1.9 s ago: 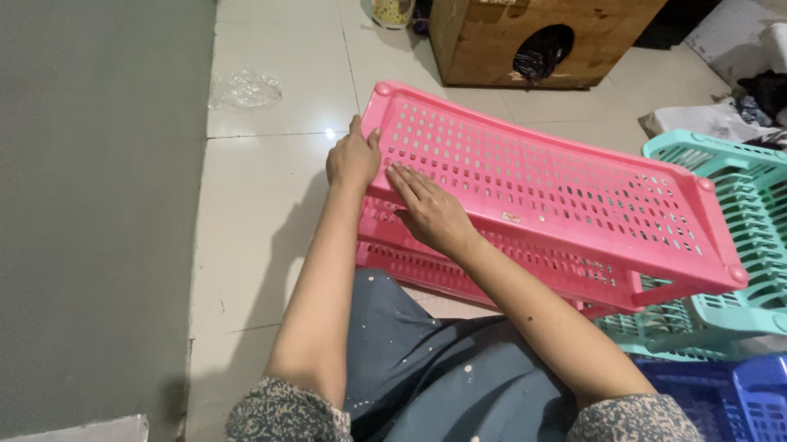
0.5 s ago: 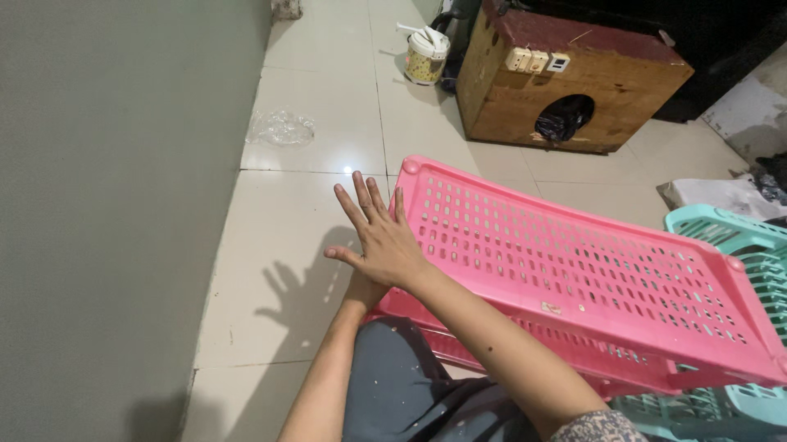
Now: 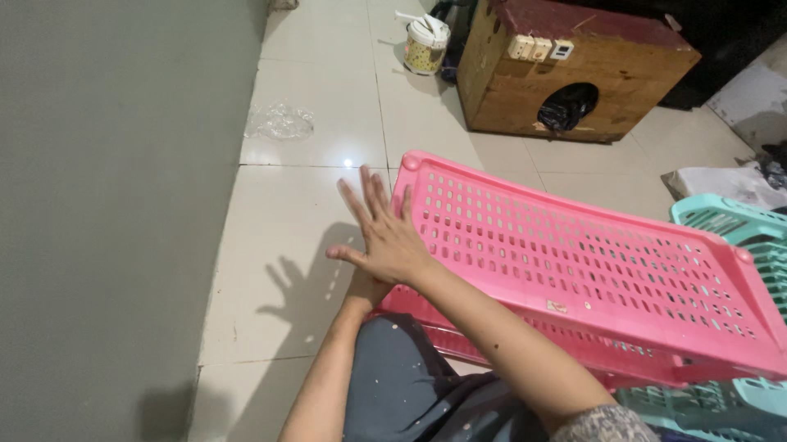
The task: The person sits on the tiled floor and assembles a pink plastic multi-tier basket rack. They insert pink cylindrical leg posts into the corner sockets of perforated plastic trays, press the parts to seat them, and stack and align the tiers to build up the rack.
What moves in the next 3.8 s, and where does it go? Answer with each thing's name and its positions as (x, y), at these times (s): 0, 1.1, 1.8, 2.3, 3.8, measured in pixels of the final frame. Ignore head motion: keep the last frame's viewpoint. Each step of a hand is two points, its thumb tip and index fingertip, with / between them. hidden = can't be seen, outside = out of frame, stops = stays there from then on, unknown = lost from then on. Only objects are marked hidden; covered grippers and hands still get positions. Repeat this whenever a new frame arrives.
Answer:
pink plastic multi-tier rack: (578, 273) (576, 279) (560, 272) stops
left hand: (409, 263)/(399, 228) (398, 257)/(391, 226) (394, 268)/(387, 249) (396, 265)/(384, 232) (386, 242)/(378, 213)
right hand: (326, 254)/(345, 177) (319, 251)/(338, 187) (316, 218)/(330, 152) (318, 233)/(340, 167) (323, 260)/(327, 190)

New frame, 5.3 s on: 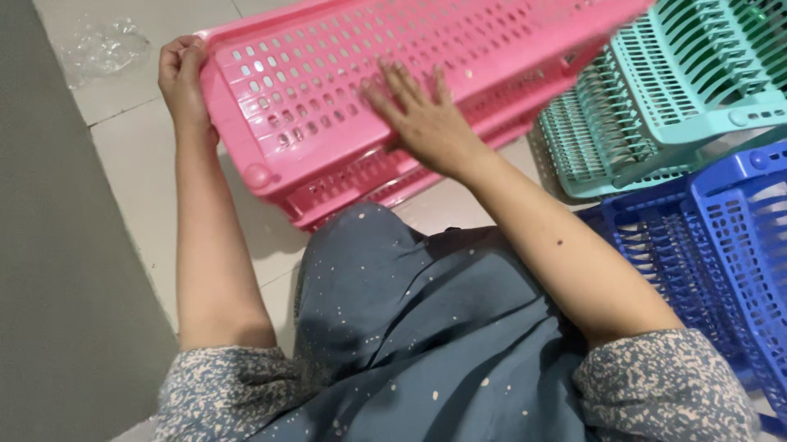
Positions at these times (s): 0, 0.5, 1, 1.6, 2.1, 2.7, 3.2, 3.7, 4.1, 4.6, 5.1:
pink plastic multi-tier rack: (412, 83) (345, 81) (367, 89) (429, 69) (440, 65) (442, 66) (440, 78) (438, 81) (442, 80) (443, 74) (449, 65)
left hand: (196, 49)/(195, 45) (208, 70)/(188, 76) (260, 89)/(251, 91) (389, 126)/(377, 102) (406, 129)/(389, 113) (411, 140)/(397, 133) (407, 162)/(394, 153) (411, 162)/(398, 151) stops
right hand: (388, 142)/(362, 83) (335, 173)/(329, 95) (421, 168)/(410, 74) (484, 93)/(478, 52) (404, 117)/(390, 85) (394, 124)/(394, 95) (341, 69)/(357, 12) (330, 64)/outside (328, 123)/(348, 32) (319, 135)/(330, 39) (409, 68)/outside

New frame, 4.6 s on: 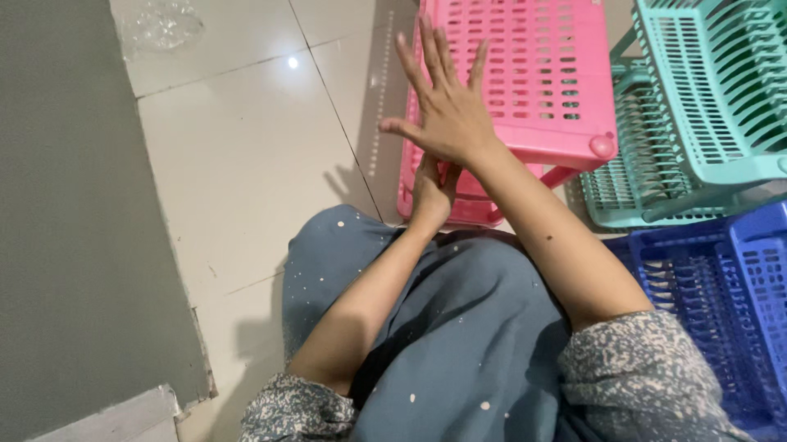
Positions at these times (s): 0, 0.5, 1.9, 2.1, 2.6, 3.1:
pink plastic multi-tier rack: (510, 83) (513, 76) (523, 112) (525, 110) (573, 125) (575, 135)
left hand: (461, 160)/(450, 150) (459, 161)/(449, 150) (477, 177)/(467, 166) (478, 178)/(466, 168) (493, 199)/(497, 189) (490, 217)/(496, 199)
right hand: (382, 128)/(408, 38) (482, 74)/(529, 7) (631, 129)/(658, 76) (631, 140)/(663, 82) (701, 159)/(745, 129) (487, 167)/(549, 134)

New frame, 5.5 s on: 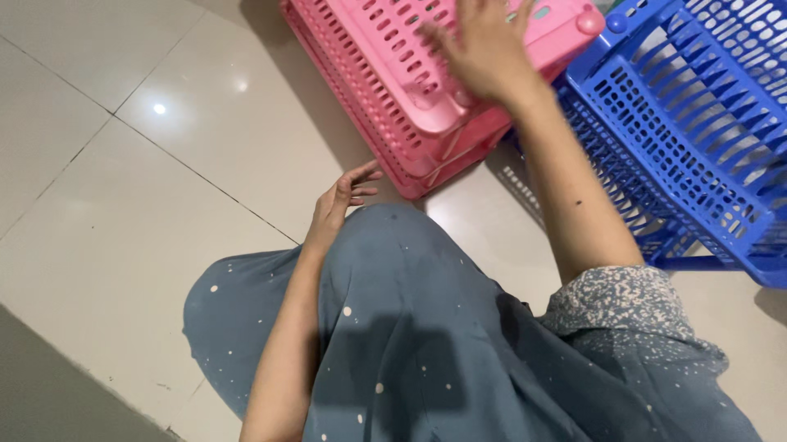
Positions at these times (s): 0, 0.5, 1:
pink plastic multi-tier rack: (430, 61) (424, 50) (415, 36)

